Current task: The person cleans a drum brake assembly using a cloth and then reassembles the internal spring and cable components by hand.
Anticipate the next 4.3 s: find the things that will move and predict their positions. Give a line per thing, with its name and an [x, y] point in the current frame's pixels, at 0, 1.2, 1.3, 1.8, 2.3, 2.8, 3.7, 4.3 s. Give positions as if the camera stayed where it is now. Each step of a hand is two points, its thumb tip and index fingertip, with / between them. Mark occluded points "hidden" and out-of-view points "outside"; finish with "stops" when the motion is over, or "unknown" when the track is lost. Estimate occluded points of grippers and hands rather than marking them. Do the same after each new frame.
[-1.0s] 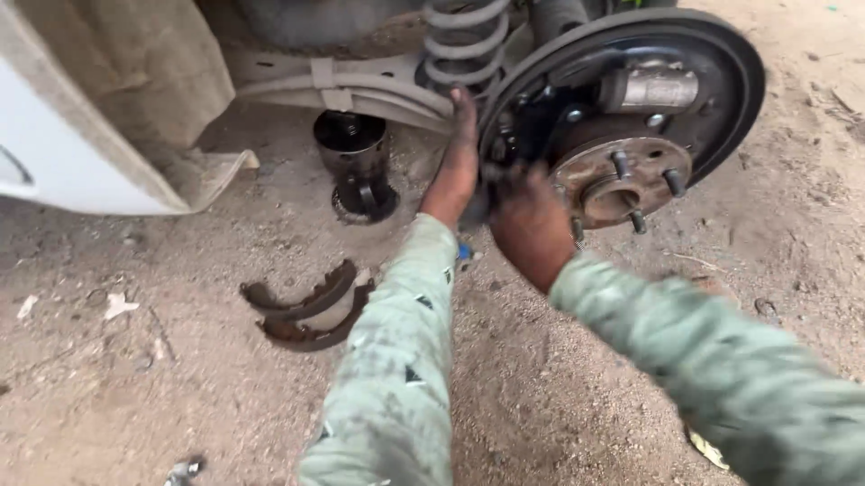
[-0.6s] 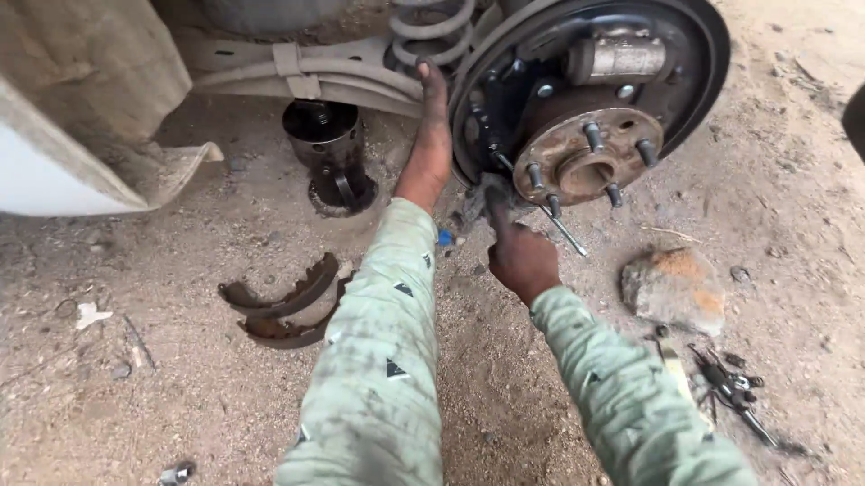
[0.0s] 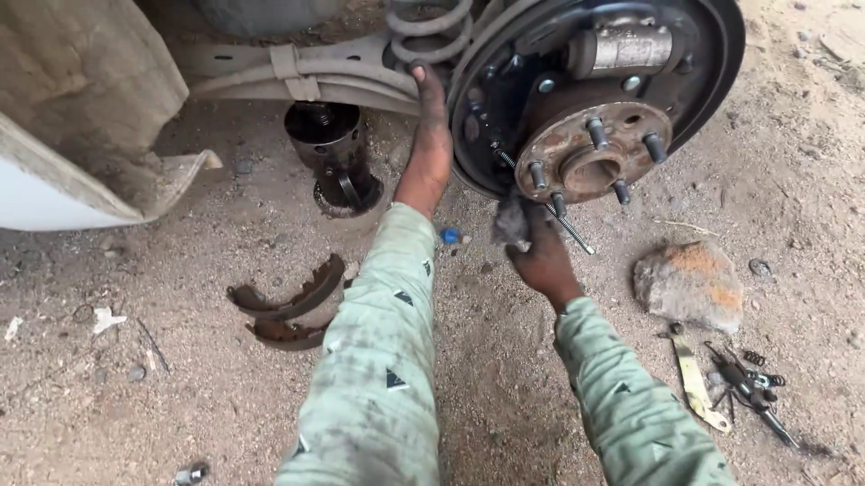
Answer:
small dirty grey cloth: [511, 224] [461, 176] [460, 174] [462, 177] [461, 164] [452, 168] [461, 142] [514, 211]
left hand: [415, 82]/[422, 66] [425, 83]/[434, 68] [430, 84]/[436, 69] [442, 84]/[447, 72] [429, 75]/[432, 67] [418, 71]/[427, 68] [425, 72]/[435, 67] [434, 75]/[440, 69]
right hand: [504, 241]/[522, 189] [444, 205]/[464, 167] [458, 215]/[474, 173] [467, 212]/[477, 178] [451, 204]/[475, 157] [446, 181]/[453, 141] [447, 188]/[466, 125] [500, 236]/[528, 201]

